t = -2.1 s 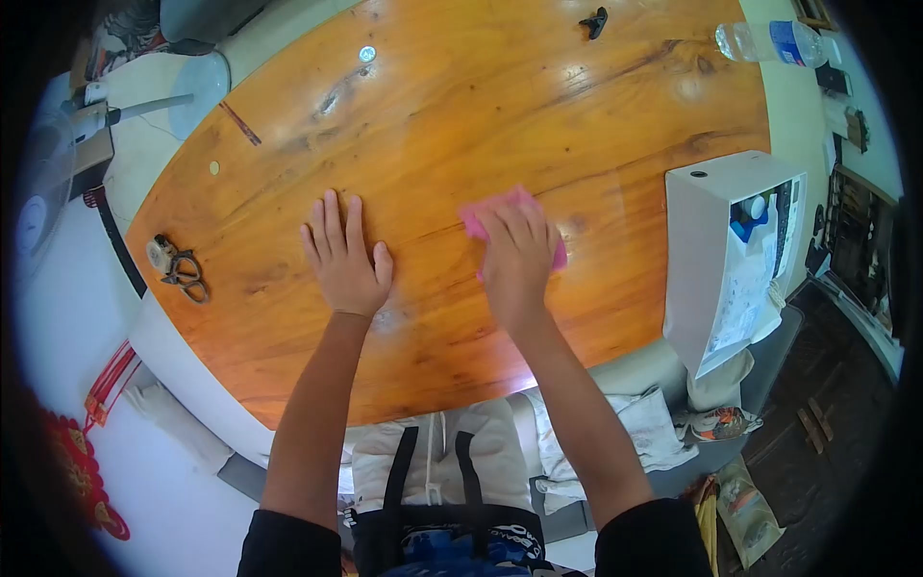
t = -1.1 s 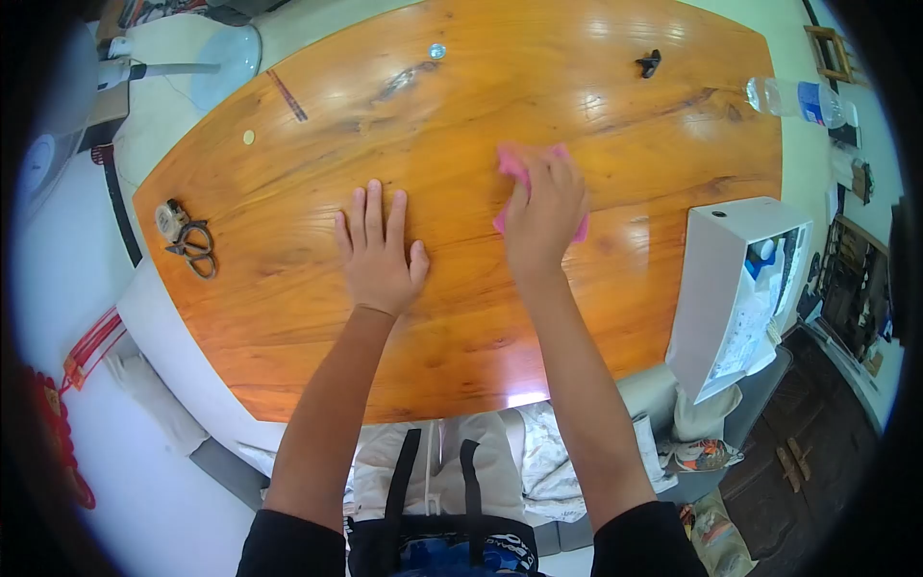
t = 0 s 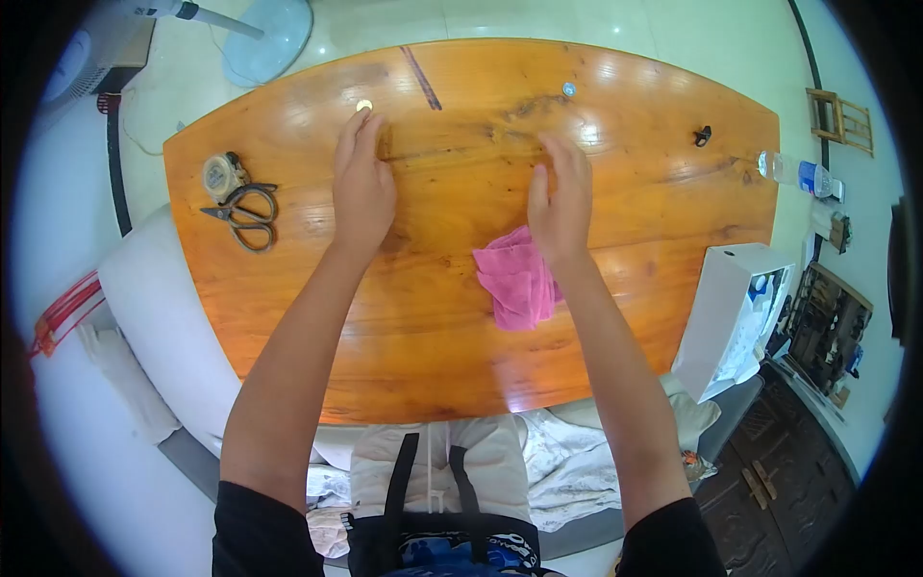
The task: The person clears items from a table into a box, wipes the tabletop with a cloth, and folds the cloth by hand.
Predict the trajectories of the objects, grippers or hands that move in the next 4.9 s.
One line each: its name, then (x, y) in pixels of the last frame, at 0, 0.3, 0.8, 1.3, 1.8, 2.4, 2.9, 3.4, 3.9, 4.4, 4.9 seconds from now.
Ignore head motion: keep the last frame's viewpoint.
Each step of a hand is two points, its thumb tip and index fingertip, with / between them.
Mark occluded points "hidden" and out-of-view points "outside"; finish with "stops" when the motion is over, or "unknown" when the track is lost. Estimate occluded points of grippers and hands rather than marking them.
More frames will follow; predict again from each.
gold coin: (363, 107) (363, 107) (417, 158) (558, 314) (726, 368) (766, 360) hidden hidden hidden hidden hidden
silver coin: (568, 89) (568, 89) (568, 89) (568, 89) (568, 89) (568, 89) (568, 89) (568, 89) (568, 89) (567, 90) (650, 199)
left hand: (368, 160)/(378, 116) (353, 126)/(346, 100) (410, 161)/(409, 154) (545, 314)/(550, 305) (716, 363)/(721, 357) (755, 365)/(766, 355) (723, 366)/(736, 353) (606, 329)/(616, 310) (504, 190)/(498, 139) (507, 181)/(491, 129) (506, 180)/(491, 128)
right hand: (534, 176)/(534, 144) (449, 185)/(452, 157) (426, 170)/(429, 159) (551, 322)/(555, 315) (720, 372)/(728, 367) (759, 361)/(765, 357) (717, 383)/(730, 377) (618, 332)/(627, 318) (574, 183)/(581, 166) (564, 107)/(574, 88) (556, 108)/(562, 100)

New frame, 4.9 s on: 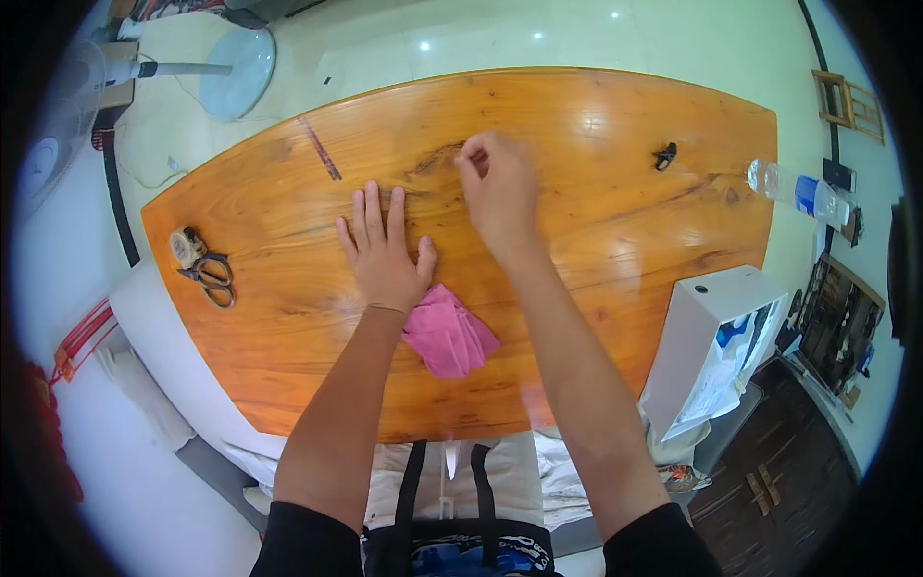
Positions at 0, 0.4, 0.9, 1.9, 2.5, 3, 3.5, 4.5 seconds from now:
silver coin: (575, 253) (636, 343) (679, 420) hidden hidden hidden hidden hidden
small black clip: (665, 156) (665, 156) (665, 156) (665, 156) (665, 156) (665, 156) (665, 156) (627, 278)
left hand: (421, 237)/(396, 188) (413, 228)/(390, 183) (666, 398)/(685, 386) (699, 409)/(712, 402) (643, 402)/(670, 380) (486, 380)/(481, 341) (567, 248)/(581, 204) (610, 214)/(621, 168)
right hand: (463, 156)/(469, 146) (519, 361)/(523, 355) (672, 423)/(683, 421) (701, 417)/(716, 413) (662, 434)/(678, 423) (535, 383)/(561, 349) (607, 265)/(633, 235) (621, 279)/(633, 263)

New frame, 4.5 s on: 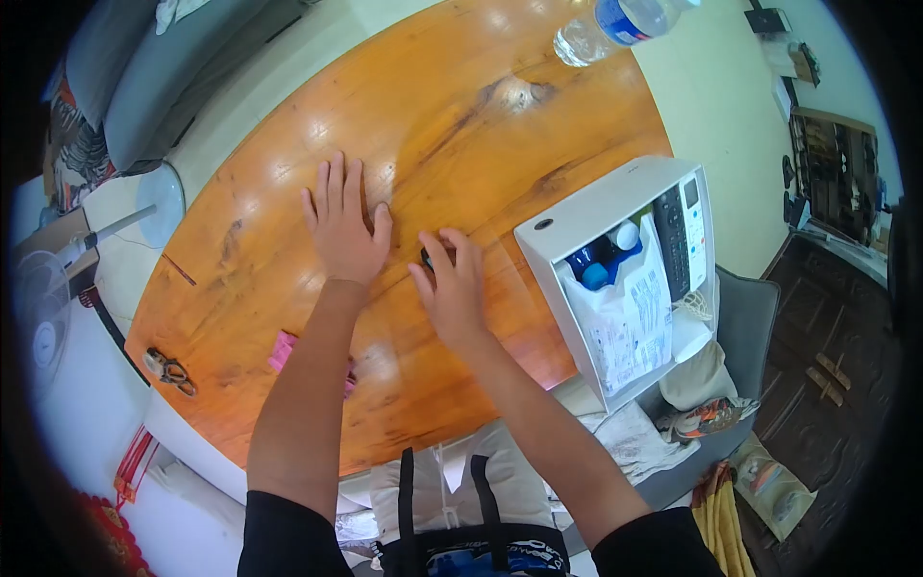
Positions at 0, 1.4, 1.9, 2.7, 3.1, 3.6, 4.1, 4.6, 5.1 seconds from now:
small black clip: (427, 260) (630, 283) hidden hidden hidden hidden hidden hidden hidden
clear water bottle with blue label: (617, 22) (617, 22) (617, 22) (618, 18) (657, 79) (748, 307) (696, 296) (685, 300) (684, 297)
left hand: (379, 206)/(357, 160) (593, 337)/(596, 312) (588, 337)/(609, 295) (637, 63)/outside (650, 123)/(650, 56) (714, 337)/(760, 296) (676, 311)/(722, 294) (675, 315)/(710, 305) (558, 393)/(585, 371)
right hand: (424, 263)/(424, 241) (624, 304)/(640, 284) (611, 335)/(628, 310) (629, 46)/outside (660, 109)/(688, 51) (730, 346)/(787, 310) (693, 368)/(723, 331) (681, 357)/(709, 329) (587, 433)/(598, 424)

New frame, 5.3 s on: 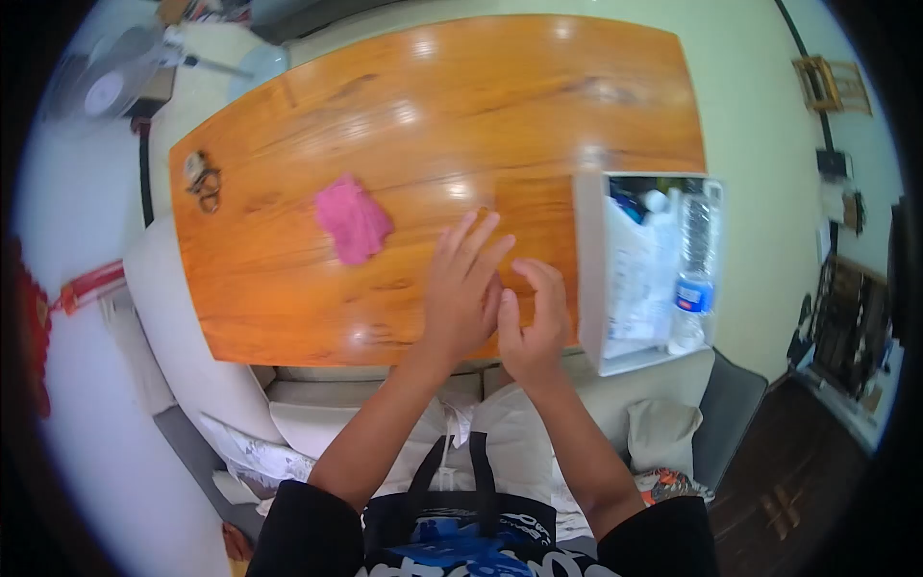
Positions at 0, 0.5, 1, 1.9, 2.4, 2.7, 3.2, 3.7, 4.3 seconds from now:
metal scissors: (206, 189) (206, 189) (206, 189) (218, 212) (292, 217) (380, 223) (524, 227) (622, 246) (651, 278)
left hand: (490, 277)/(504, 239) (267, 255)/(243, 224) (213, 212)/(200, 196) (220, 239)/(211, 229) (118, 290)/(120, 244) (92, 335)/(80, 232) (362, 507)/outside unknown
right hand: (504, 295)/(514, 265) (270, 257)/(269, 219) (219, 209)/(212, 188) (230, 224)/(227, 210) (302, 251)/(303, 229) (390, 265)/(398, 240) (533, 279)/(551, 253) (622, 296)/(642, 275) (638, 321)/(660, 307)

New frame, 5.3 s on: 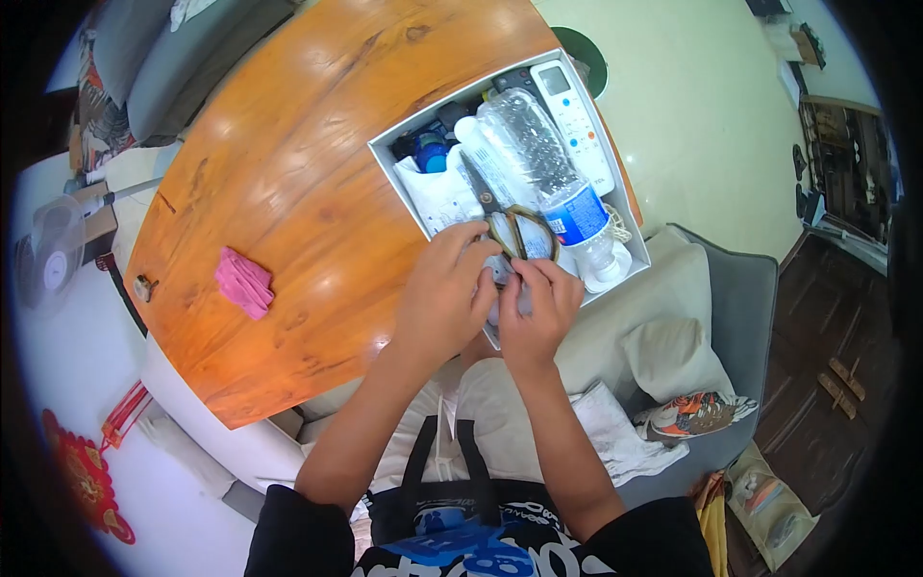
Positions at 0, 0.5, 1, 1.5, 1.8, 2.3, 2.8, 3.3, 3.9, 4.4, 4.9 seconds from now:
tape measure with black strap: (143, 288) (143, 288) (143, 288) (142, 286) (151, 286) (173, 313) (253, 288) (484, 306) (531, 307) (526, 299) (564, 271)
left hand: (484, 270)/(492, 248) (289, 303)/(262, 260) (175, 336)/(155, 323) (149, 300)/(141, 292) (156, 298)/(154, 293) (173, 324)/(176, 313) (236, 312)/(232, 287) (454, 309)/(462, 267) (520, 317)/(522, 279) (514, 311)/(516, 274) (557, 289)/(552, 250)
right hand: (513, 278)/(517, 260) (301, 306)/(287, 275) (176, 332)/(163, 308) (159, 298)/(145, 271) (157, 299)/(149, 274) (172, 322)/(170, 295) (289, 317)/(288, 298) (578, 316)/(577, 305) (558, 315)/(566, 296) (529, 325)/(570, 287) (537, 322)/(583, 285)

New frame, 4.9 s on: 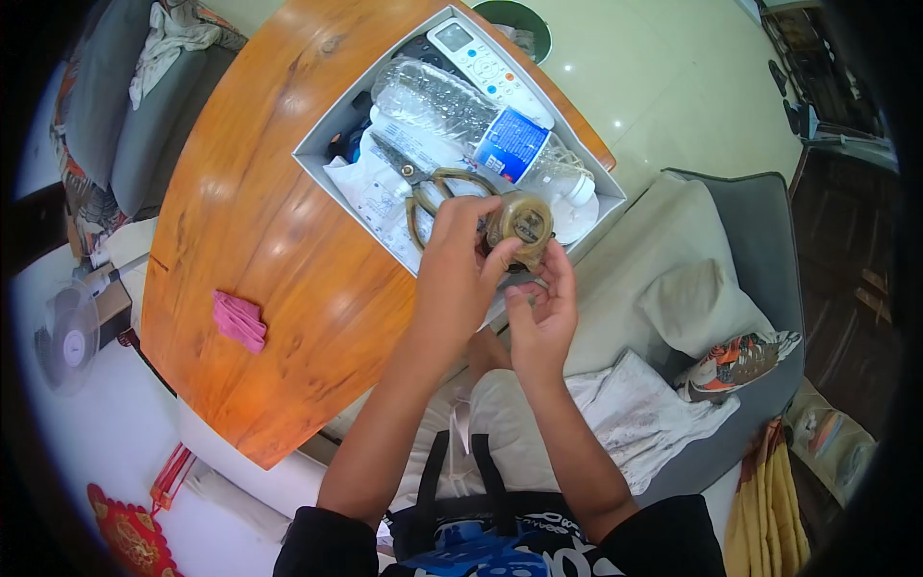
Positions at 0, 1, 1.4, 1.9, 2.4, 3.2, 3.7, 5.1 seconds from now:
pink cloth: (239, 320) (239, 320) (239, 320) (239, 320) (239, 310) (250, 319) (247, 319) (215, 295)
tape measure with black strap: (521, 226) (510, 186) (510, 186) hidden hidden hidden hidden hidden
left hand: (513, 246)/(495, 205) (469, 236)/(459, 200) (357, 301)/(339, 272) (272, 347)/(247, 325) (226, 361)/(206, 349) stops
right hand: (505, 290)/(551, 238) (498, 285)/(534, 234) (394, 332)/(390, 299) (274, 351)/(257, 318) (238, 330)/(215, 310) (250, 341)/(227, 321) (248, 342)/(226, 322) (214, 310)/(200, 298)

